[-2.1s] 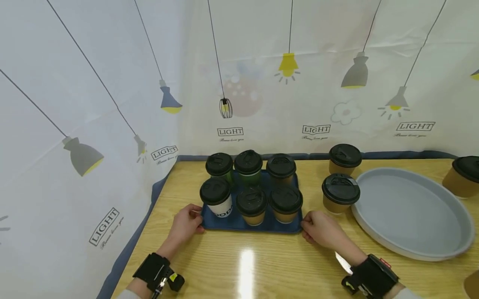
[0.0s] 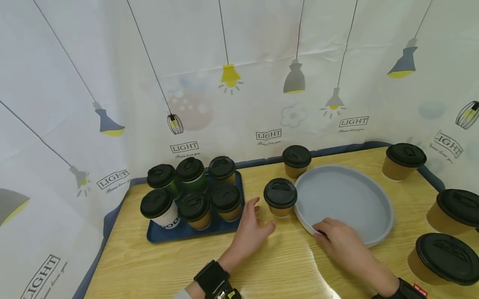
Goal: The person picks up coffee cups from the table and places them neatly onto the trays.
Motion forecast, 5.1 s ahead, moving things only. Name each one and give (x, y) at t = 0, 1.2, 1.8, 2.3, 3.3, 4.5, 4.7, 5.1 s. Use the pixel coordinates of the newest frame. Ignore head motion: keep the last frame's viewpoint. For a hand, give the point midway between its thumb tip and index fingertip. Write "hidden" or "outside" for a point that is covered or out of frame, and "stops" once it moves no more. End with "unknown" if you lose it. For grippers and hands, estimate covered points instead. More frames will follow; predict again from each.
round gray tray: (344, 206) (326, 210) (326, 210) (321, 211) (318, 213) stops
brown coffee cup with black lid: (281, 198) (264, 199) (265, 199) (269, 189) (285, 186) (286, 193) (285, 197) (285, 202)
left hand: (265, 205) (263, 195) (266, 195) (270, 186) (284, 185) (270, 194) (271, 198) (273, 205)
right hand: (309, 229) (358, 201) (367, 205) (361, 206) (355, 204) (352, 197) (344, 187) (315, 163)

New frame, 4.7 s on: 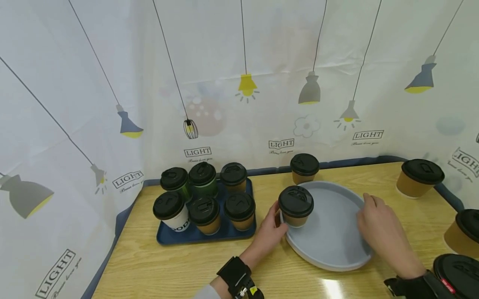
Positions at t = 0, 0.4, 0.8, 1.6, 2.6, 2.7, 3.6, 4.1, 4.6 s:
brown coffee cup with black lid: (296, 206) (296, 211) (293, 210) (281, 209) stops
brown coffee cup with black lid: (305, 169) (305, 169) (305, 169) (302, 166) (317, 166) (318, 169) (320, 187) (315, 189) (313, 188)
right hand: (358, 199) (328, 174) (307, 161) (300, 163) (313, 160) (314, 163) (313, 180) (310, 184) (309, 183)

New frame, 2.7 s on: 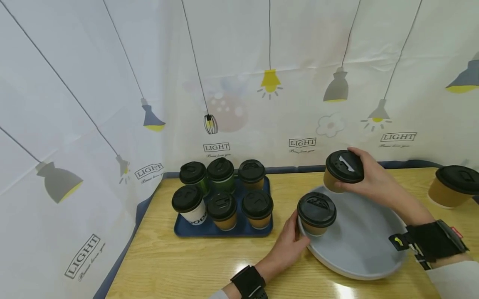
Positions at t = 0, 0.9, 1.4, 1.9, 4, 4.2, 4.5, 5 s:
brown coffee cup with black lid: (343, 171) (343, 190) (337, 192) (335, 191) (326, 196) stops
right hand: (338, 164) (336, 183) (332, 186) (330, 185) unknown

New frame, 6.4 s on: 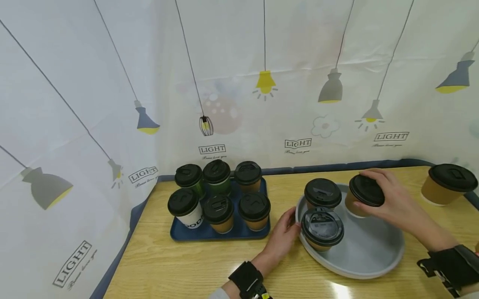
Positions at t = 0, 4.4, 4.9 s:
brown coffee cup with black lid: (364, 196) (340, 188) (340, 188)

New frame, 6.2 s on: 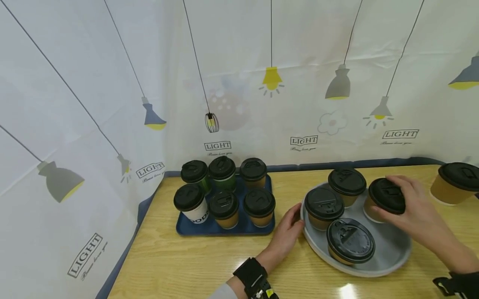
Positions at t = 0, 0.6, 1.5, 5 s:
brown coffee cup with black lid: (350, 243) (350, 243) (359, 245) (384, 246)
brown coffee cup with black lid: (323, 208) (323, 208) (324, 212) (336, 228)
brown coffee cup with black lid: (346, 186) (346, 186) (340, 185) (326, 191)
brown coffee cup with black lid: (383, 200) (381, 202) (380, 197) (360, 187)
right hand: (374, 190) (371, 192) (418, 190) unknown

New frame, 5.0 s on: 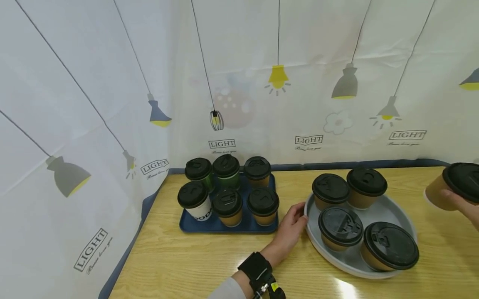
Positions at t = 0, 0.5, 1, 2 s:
brown coffee cup with black lid: hidden (433, 200) (410, 209) (399, 215)

